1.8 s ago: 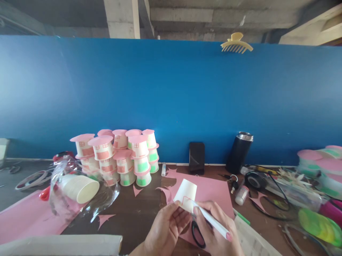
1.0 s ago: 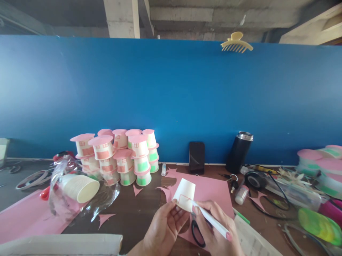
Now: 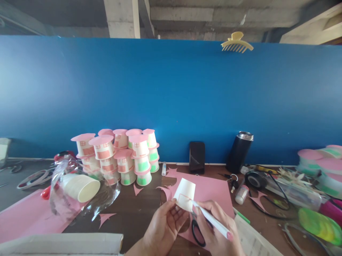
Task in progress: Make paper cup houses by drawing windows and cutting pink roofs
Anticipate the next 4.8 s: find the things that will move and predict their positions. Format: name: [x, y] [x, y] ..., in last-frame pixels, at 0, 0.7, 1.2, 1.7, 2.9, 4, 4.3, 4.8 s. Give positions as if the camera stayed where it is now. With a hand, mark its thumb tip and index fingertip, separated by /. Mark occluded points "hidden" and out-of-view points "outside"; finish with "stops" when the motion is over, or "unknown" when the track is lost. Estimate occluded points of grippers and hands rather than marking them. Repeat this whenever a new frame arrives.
white paper cup with pink drawing: [185, 194] [192, 202] [190, 201] [184, 196] stops
white marker with pink end: [212, 220] [213, 197] [213, 201] [218, 224] [214, 223] stops
left hand: [176, 200]/[176, 202] [181, 203]/[182, 204] [191, 209]/[193, 208] [183, 204]/[182, 204] [186, 205]/[188, 205] stops
right hand: [199, 211]/[198, 209] [207, 193]/[203, 183] [206, 192]/[203, 184] [201, 214]/[199, 209] [197, 213]/[196, 212] stops

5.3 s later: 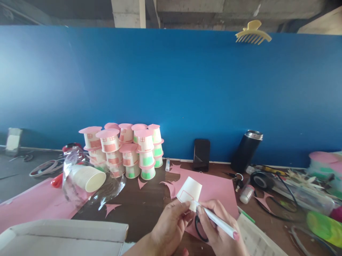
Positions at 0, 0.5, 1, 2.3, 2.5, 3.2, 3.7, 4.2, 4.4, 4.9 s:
white paper cup with pink drawing: [190, 193] [190, 193] [189, 193] [189, 193] [190, 193] [189, 193] [188, 193] [189, 192] [184, 188] [200, 197]
white marker with pink end: [217, 220] [215, 222] [216, 224] [216, 221] [216, 221] [214, 222] [212, 224] [213, 224] [222, 219] [222, 194]
left hand: [190, 201]/[192, 200] [189, 201]/[191, 201] [188, 200]/[190, 200] [191, 201]/[192, 200] [190, 201]/[192, 201] [191, 202]/[191, 203] [191, 201]/[191, 203] [189, 201]/[189, 202] [182, 196]/[181, 196] [197, 207]/[198, 206]
right hand: [202, 210]/[201, 211] [200, 214]/[198, 213] [201, 213]/[199, 212] [201, 209]/[200, 210] [201, 211]/[200, 211] [200, 213]/[198, 214] [198, 214]/[197, 216] [198, 216]/[197, 218] [208, 209]/[205, 199] [214, 189]/[209, 180]

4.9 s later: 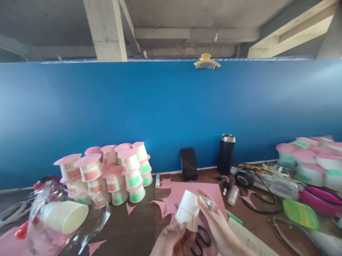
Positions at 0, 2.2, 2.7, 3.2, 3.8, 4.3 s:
white paper cup with pink drawing: [189, 210] hidden [178, 202] stops
white marker with pink end: [208, 201] hidden [202, 230] [202, 228] [204, 224] [203, 228]

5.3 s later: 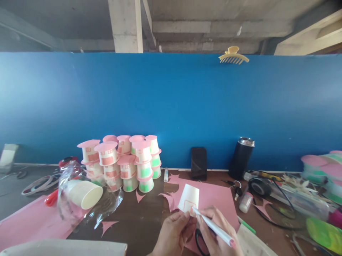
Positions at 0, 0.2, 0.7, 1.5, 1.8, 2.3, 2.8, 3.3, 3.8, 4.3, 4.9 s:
right hand: [201, 218]/[197, 215] [200, 221]/[197, 219] [202, 222]/[201, 223] [201, 222]/[200, 224] [201, 221]/[200, 221] [201, 223]/[201, 226] [202, 221]/[202, 226] [202, 221]/[202, 223] [202, 222]/[203, 226] [202, 221]/[204, 227] [204, 220]/[203, 222]

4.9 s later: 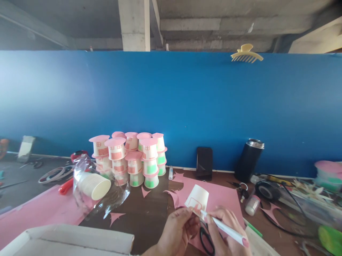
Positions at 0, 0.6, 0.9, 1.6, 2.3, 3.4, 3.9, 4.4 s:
left hand: [193, 206]/[194, 212] [194, 206]/[195, 213] [194, 207]/[196, 214] [195, 207]/[198, 215] [197, 210]/[201, 217] [200, 212]/[204, 221] [203, 213]/[204, 228] [204, 215]/[202, 230]

